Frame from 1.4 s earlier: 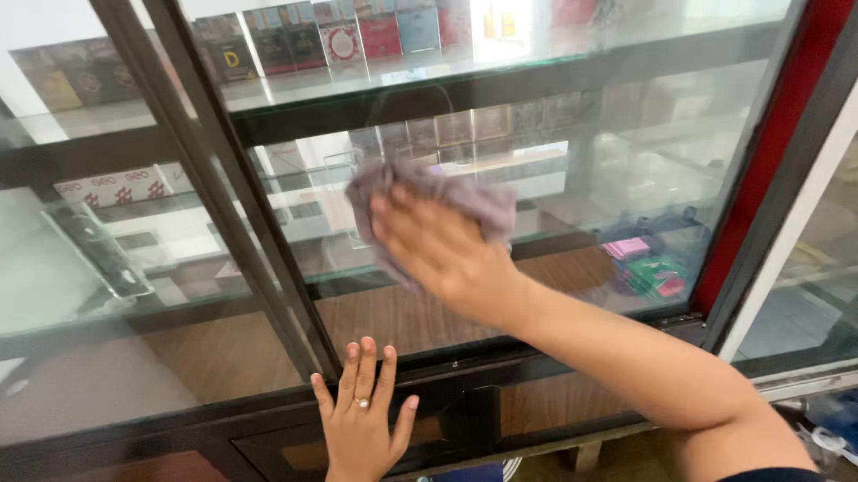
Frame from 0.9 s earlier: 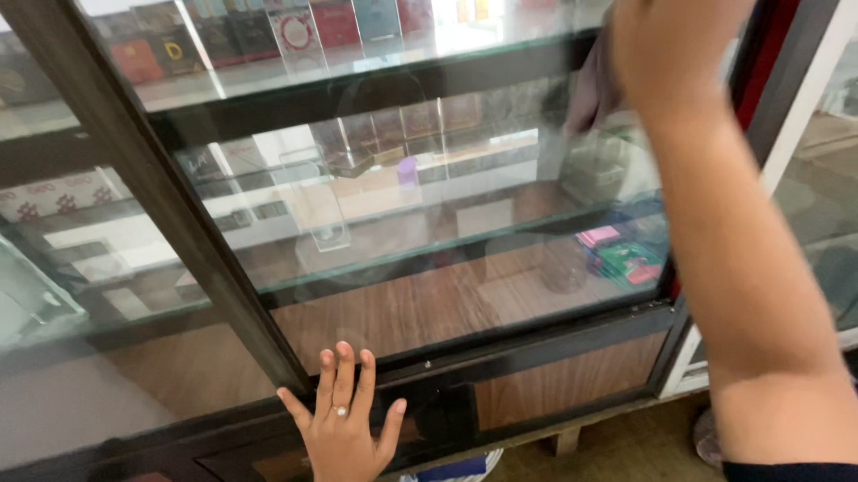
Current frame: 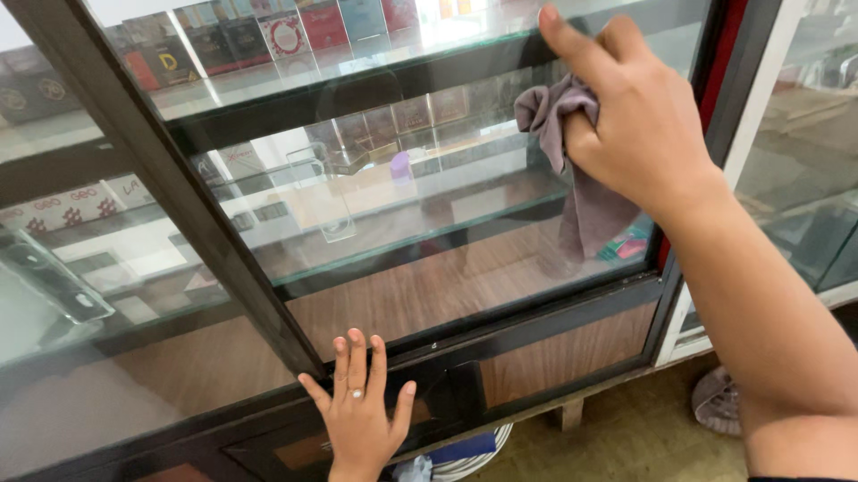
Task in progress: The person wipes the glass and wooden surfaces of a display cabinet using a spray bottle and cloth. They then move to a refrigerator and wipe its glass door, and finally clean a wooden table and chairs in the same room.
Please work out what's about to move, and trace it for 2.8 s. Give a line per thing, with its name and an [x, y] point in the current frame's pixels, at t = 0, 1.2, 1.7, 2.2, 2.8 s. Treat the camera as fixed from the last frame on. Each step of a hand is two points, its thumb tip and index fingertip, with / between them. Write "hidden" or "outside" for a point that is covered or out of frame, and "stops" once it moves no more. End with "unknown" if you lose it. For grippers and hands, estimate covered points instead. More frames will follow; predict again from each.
mauve cleaning cloth: [576, 154] hidden outside outside outside
left hand: [408, 384]/[374, 340] outside outside outside outside

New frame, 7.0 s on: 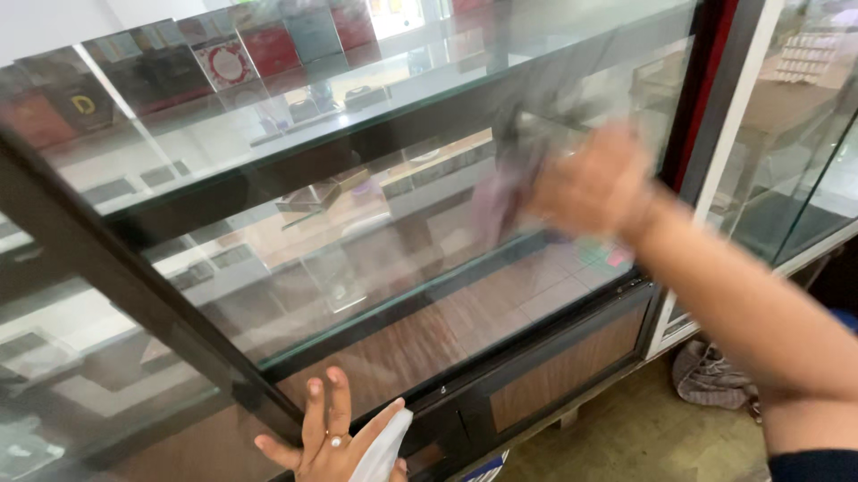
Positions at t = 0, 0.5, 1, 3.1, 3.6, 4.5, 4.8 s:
mauve cleaning cloth: [512, 187] [528, 299] [542, 154] [362, 89] [434, 358] [698, 275] [712, 280]
clear spray bottle with white nozzle: [385, 453] [379, 450] [389, 455] outside outside outside outside
left hand: [399, 436]/[391, 398] [399, 434]/[384, 404] [405, 441]/[388, 410] outside/[496, 442] outside outside outside
right hand: [522, 197]/[547, 172] [524, 308]/[534, 306] [572, 178]/[573, 181] [414, 115]/[422, 117] [442, 376]/[450, 369] [689, 287]/[711, 273] [705, 290]/[722, 282]

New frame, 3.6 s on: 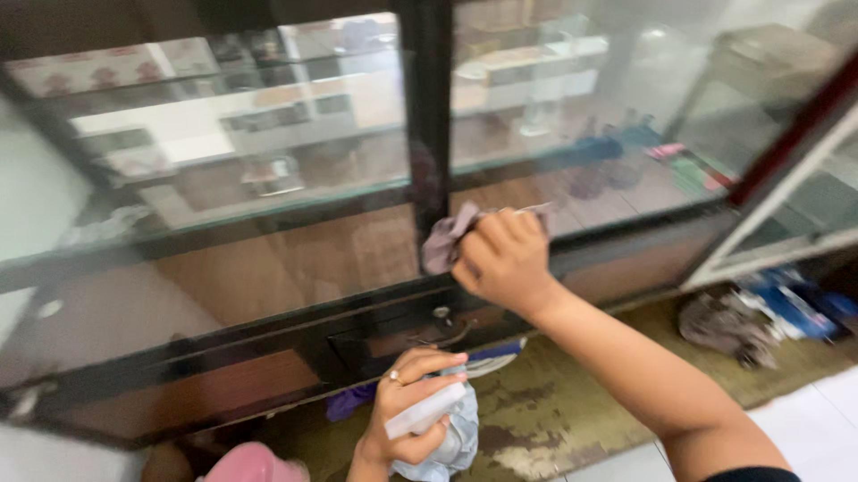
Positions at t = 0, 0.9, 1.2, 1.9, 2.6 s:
mauve cleaning cloth: [459, 236] [712, 230] [722, 238] [717, 232] [715, 227]
clear spray bottle with white nozzle: [429, 418] [467, 467] [480, 426] [484, 337] [608, 132]
left hand: [442, 422]/[460, 381] [480, 461]/[479, 422] [510, 413]/[479, 373] [491, 286]/[445, 234] [675, 0]/outside
right hand: [461, 253]/[472, 246] [699, 240]/[725, 230] [712, 246]/[730, 242] [717, 244]/[720, 254] [712, 228]/[716, 245]

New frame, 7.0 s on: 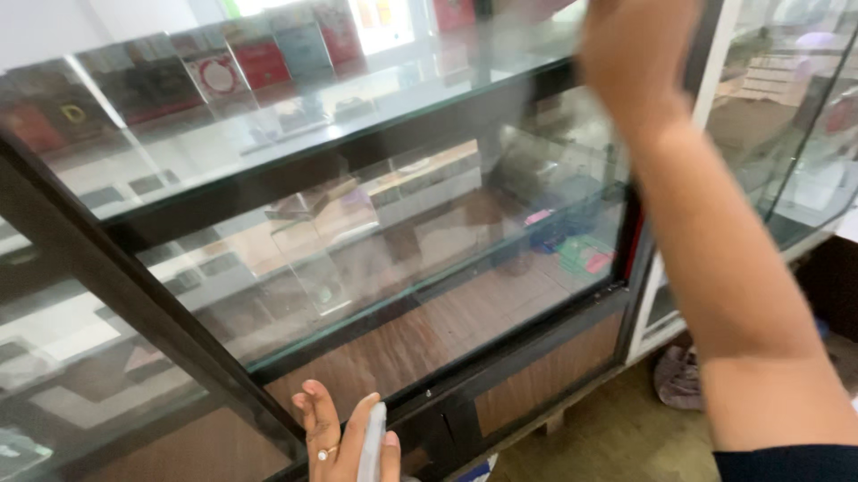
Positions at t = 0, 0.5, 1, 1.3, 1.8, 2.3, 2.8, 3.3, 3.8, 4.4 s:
mauve cleaning cloth: hidden [485, 326] [540, 298] [577, 278] [384, 272] [605, 243] [393, 329] [307, 227] [326, 384] [277, 329]
clear spray bottle with white nozzle: [373, 449] [376, 453] [360, 448] [351, 452] [375, 477] [364, 478] [367, 470] outside outside outside
left hand: [386, 431]/[371, 399] [387, 432]/[375, 397] [368, 434]/[354, 405] [364, 433]/[350, 402] [379, 440]/[368, 402] [370, 436]/[359, 399] [383, 421]/[374, 386] outside outside outside
right hand: [579, 17]/[570, 22] [495, 318]/[463, 316] unknown

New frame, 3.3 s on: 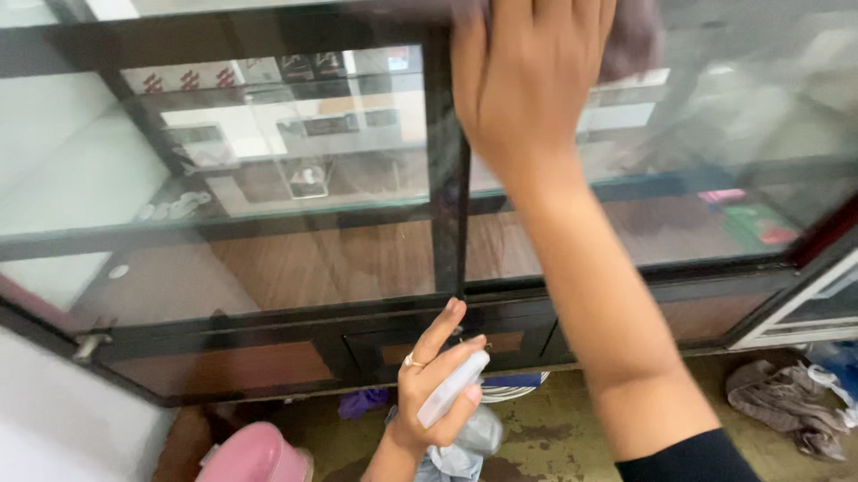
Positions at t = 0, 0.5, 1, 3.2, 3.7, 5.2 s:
mauve cleaning cloth: [619, 37] [495, 240] [472, 167] hidden [488, 217] [551, 194]
clear spray bottle with white nozzle: [463, 406] [406, 385] [379, 385] [378, 370] [413, 377] [409, 429]
left hand: [470, 386]/[479, 342] [408, 377]/[417, 336] [381, 371]/[395, 335] [388, 368]/[399, 339] [419, 364]/[434, 334] [430, 407]/[424, 383]
right hand: [475, 59]/outside [491, 234]/[508, 204] [489, 158]/[507, 127] unknown

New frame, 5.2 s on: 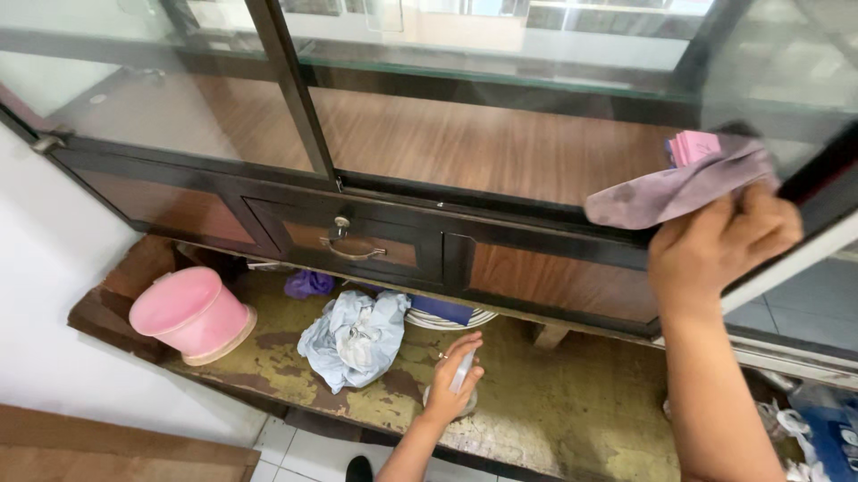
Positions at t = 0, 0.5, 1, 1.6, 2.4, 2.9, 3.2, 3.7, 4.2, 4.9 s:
mauve cleaning cloth: [686, 187] [679, 160] outside hidden hidden [698, 152] [737, 116] [801, 56] [742, 206] [577, 286]
clear spray bottle with white nozzle: [457, 382] [452, 384] [449, 381] [448, 385] [444, 378] [449, 371] [444, 383] [447, 384] [444, 396] [438, 422]
left hand: [480, 368]/[480, 344] [476, 363]/[469, 342] [467, 362]/[458, 341] [466, 364]/[456, 345] [459, 358]/[450, 339] [462, 353]/[454, 333] [459, 362]/[449, 342] [462, 366]/[454, 347] [461, 379]/[452, 357] [457, 408]/[442, 380]
right hand: [697, 207]/[728, 181] [669, 137]/[698, 119] outside unknown

